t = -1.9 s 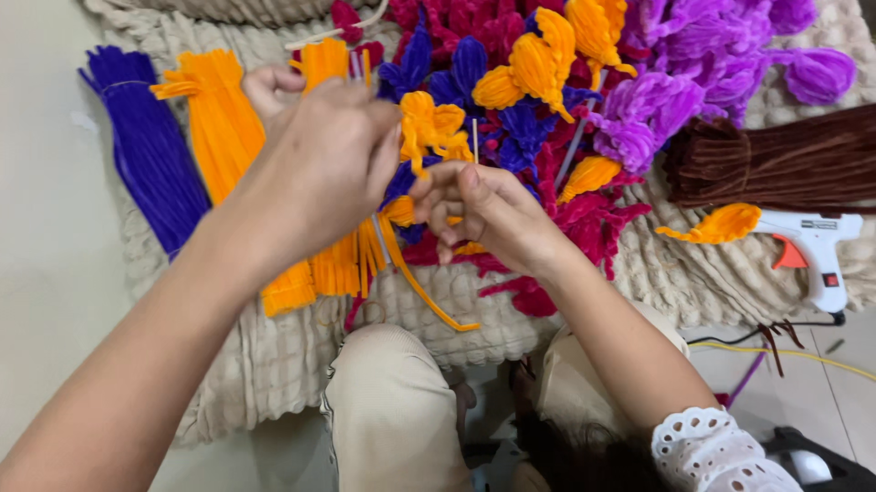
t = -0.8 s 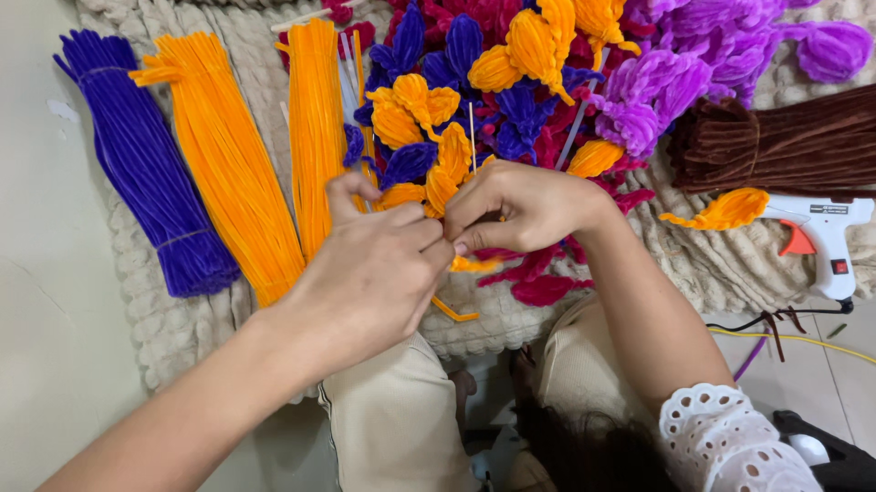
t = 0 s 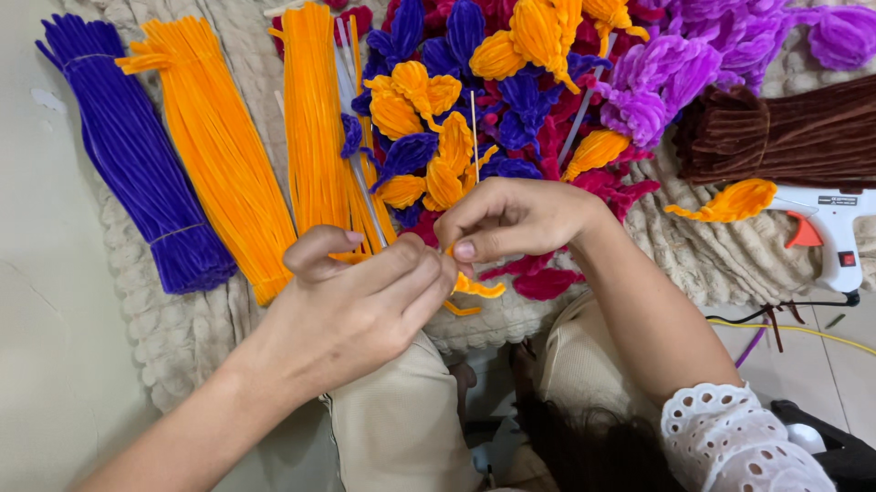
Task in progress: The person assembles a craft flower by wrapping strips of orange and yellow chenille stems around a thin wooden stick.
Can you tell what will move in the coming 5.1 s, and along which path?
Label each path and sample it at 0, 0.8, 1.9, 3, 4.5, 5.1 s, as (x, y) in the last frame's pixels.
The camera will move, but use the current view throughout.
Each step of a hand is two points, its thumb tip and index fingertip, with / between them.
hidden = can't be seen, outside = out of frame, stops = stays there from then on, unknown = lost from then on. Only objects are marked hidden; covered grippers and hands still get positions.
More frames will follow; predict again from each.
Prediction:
orange chenille petal: (458, 277) hidden (457, 207) (439, 149) (430, 117) (426, 127)
left hand: (415, 262)/(430, 262) (413, 195)/(407, 228) (444, 214)/(451, 260) (400, 139)/(435, 136) (388, 92)/(432, 120) (376, 90)/(372, 154)
right hand: (454, 255)/(472, 270) (439, 199)/(462, 230) (464, 209)/(435, 178) (474, 148)/(464, 134) (456, 133)/(451, 135) (456, 138)/(456, 146)

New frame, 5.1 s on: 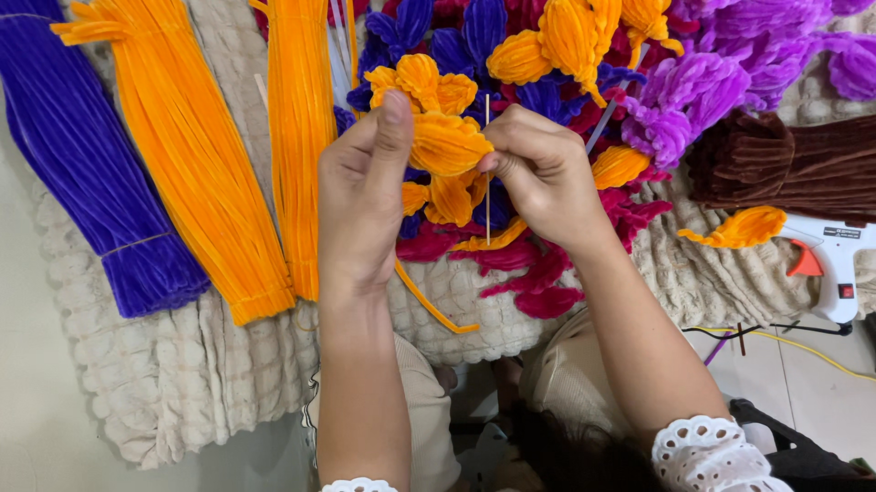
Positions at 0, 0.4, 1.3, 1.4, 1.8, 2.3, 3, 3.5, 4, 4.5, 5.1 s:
orange chenille petal: (446, 144) (455, 160) (456, 141) (456, 147) (459, 153) (449, 162) (451, 135) (466, 144) (464, 158) (459, 155) (450, 152)
left hand: (399, 103)/(386, 174) (415, 125)/(415, 178) (423, 113)/(429, 179) (429, 108)/(431, 177) (437, 116)/(444, 172) (434, 118)/(443, 156) (459, 142)/(470, 126) (470, 153)/(487, 139) (477, 160)/(483, 159) (478, 160)/(478, 152) (471, 153)/(474, 140)
right hand: (475, 154)/(472, 161) (485, 142)/(478, 166) (478, 150)/(472, 163) (477, 152)/(471, 167) (481, 156)/(480, 167) (468, 159)/(474, 174) (480, 153)/(473, 134) (476, 175)/(478, 167) (473, 181)/(455, 167) (481, 174)/(466, 167) (469, 175)/(451, 163)

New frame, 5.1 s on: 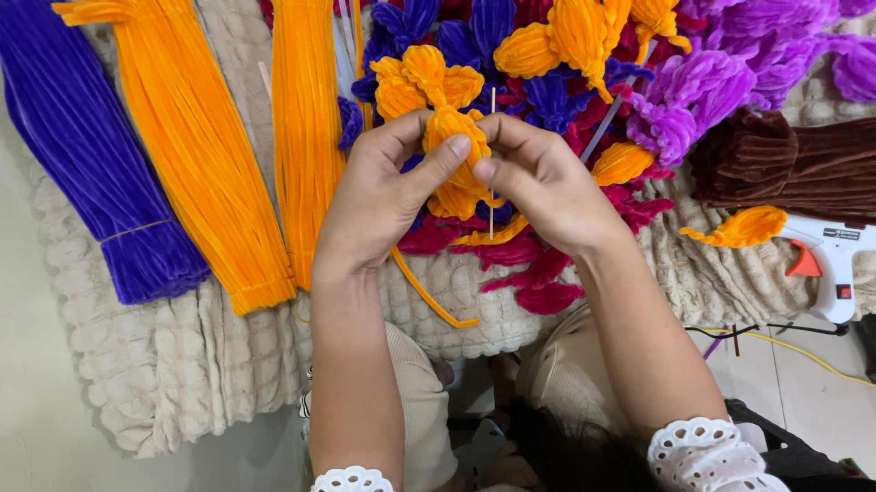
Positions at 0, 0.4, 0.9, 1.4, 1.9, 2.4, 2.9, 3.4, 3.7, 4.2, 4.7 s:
orange chenille petal: (456, 142) (460, 138) (460, 137) (462, 132) (475, 147) (460, 132) (473, 130) (478, 126) stops
left hand: (477, 142)/(480, 130) (463, 145)/(475, 132) (456, 138)/(467, 124) (461, 138)/(467, 139) (469, 147)/(482, 150) (460, 131)/(471, 129) (465, 143)/(478, 139) (468, 142)/(464, 154) (463, 136)/(456, 130) (467, 141)/(477, 140) (467, 141)/(469, 140)
right hand: (474, 166)/(456, 153) (477, 151)/(462, 150) (473, 161)/(459, 144) (475, 149)/(464, 147) (491, 149)/(458, 136) (467, 154)/(459, 157) (494, 147)/(457, 109) (494, 143)/(460, 114) (489, 137)/(462, 121) (489, 150)/(455, 127) (479, 156)/(455, 124)

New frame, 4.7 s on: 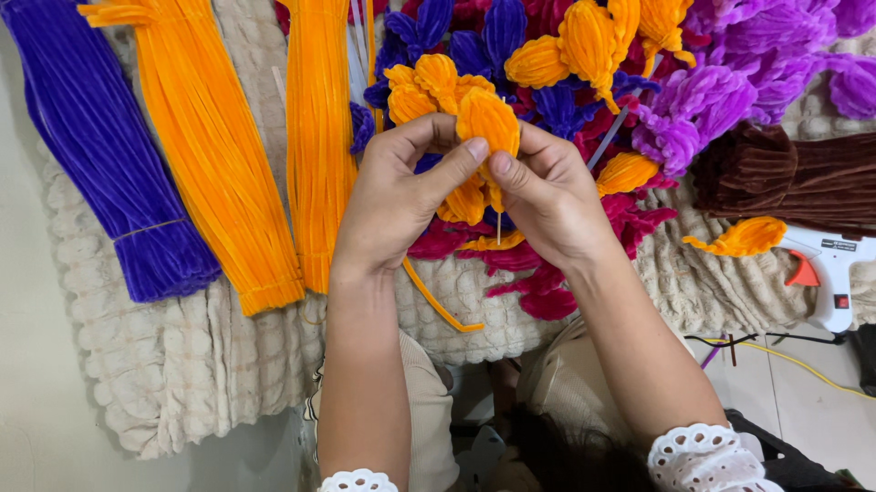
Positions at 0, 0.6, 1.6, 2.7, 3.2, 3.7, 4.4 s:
orange chenille petal: (487, 127) (464, 104) (457, 88) (493, 65) (485, 60) stops
small bunch of orange chenille stems: hidden hidden hidden hidden hidden (384, 127) (361, 154)
left hand: (484, 146)/(486, 145) (452, 120)/(463, 111) (382, 85)/(409, 74) (298, 145)/(306, 136) (333, 198)/(315, 169) stops
right hand: (495, 160)/(471, 129) (488, 162)/(469, 130) (517, 134)/(508, 122) (489, 133)/(458, 128) (340, 213)/(346, 206) (372, 168)/(366, 175) (352, 199)/(352, 210)

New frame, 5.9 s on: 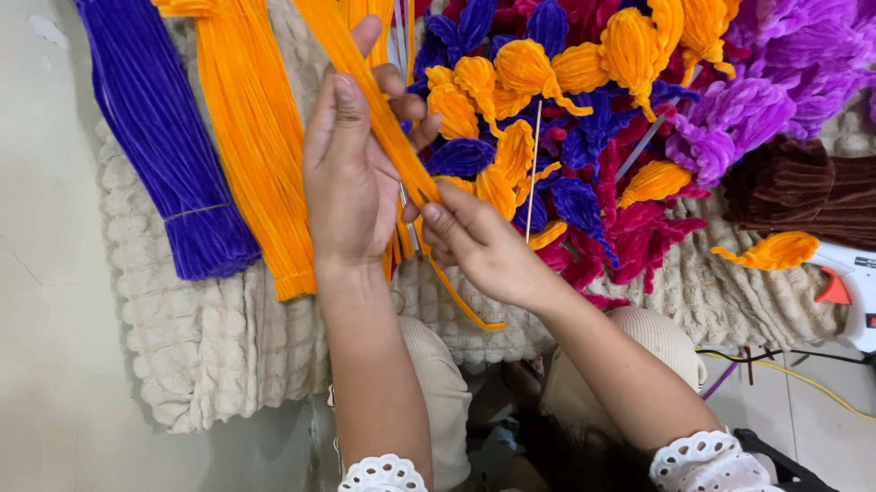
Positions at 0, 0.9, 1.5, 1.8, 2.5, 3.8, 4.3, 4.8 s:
small bunch of orange chenille stems: (387, 130) (534, 140) (540, 141) (538, 150) (517, 198) (468, 172) (477, 183) (492, 134)
left hand: (347, 83)/(371, 29) (548, 135)/(572, 130) (545, 144)/(554, 181) (543, 158)/(555, 143) (509, 119)/(538, 98) (365, 34)/(392, 36) (369, 36)/(395, 36) (465, 42)/(490, 33)
right hand: (427, 208)/(417, 227) (553, 72)/(523, 66) (571, 75)/(534, 86) (569, 81)/(541, 103) (493, 138)/(492, 184) (495, 210)/(456, 209) (476, 224)/(457, 206) (483, 177)/(482, 199)

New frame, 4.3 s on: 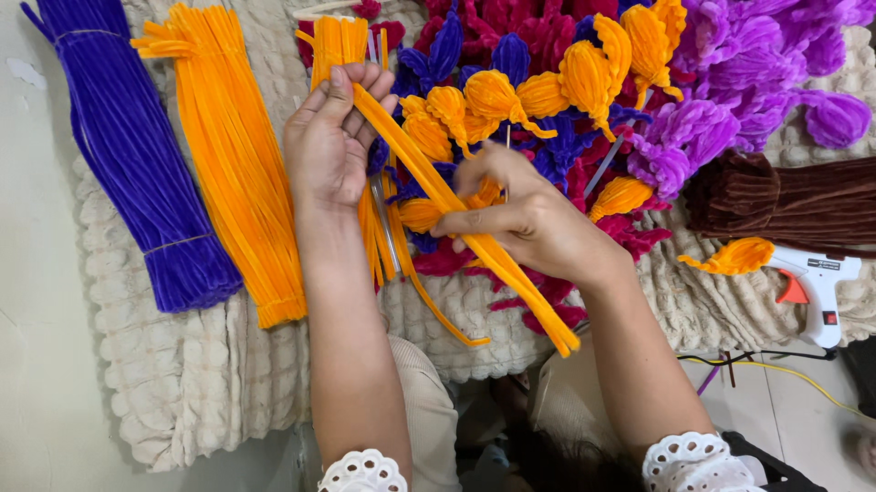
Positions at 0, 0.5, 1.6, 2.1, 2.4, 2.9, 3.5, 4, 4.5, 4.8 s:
small bunch of orange chenille stems: (449, 205) (460, 159) (462, 177) (469, 173) (465, 157) (516, 152) (512, 156) (511, 147) (499, 144) (508, 137)
left hand: (340, 71)/(366, 70) (427, 77)/(450, 68) (447, 92)/(474, 114) (469, 122)/(499, 126) (475, 126)/(492, 132) (517, 153)/(531, 141) (522, 154)/(525, 138) (520, 155)/(524, 154) (514, 145)/(519, 144) (516, 148)/(524, 149)
right hand: (449, 244)/(430, 228) (454, 199)/(455, 220) (458, 222)/(465, 247) (461, 219)/(461, 241) (457, 218)/(486, 233) (550, 132)/(479, 88) (523, 129)/(475, 117) (526, 143)/(471, 114) (508, 128)/(460, 104) (507, 140)/(465, 112)

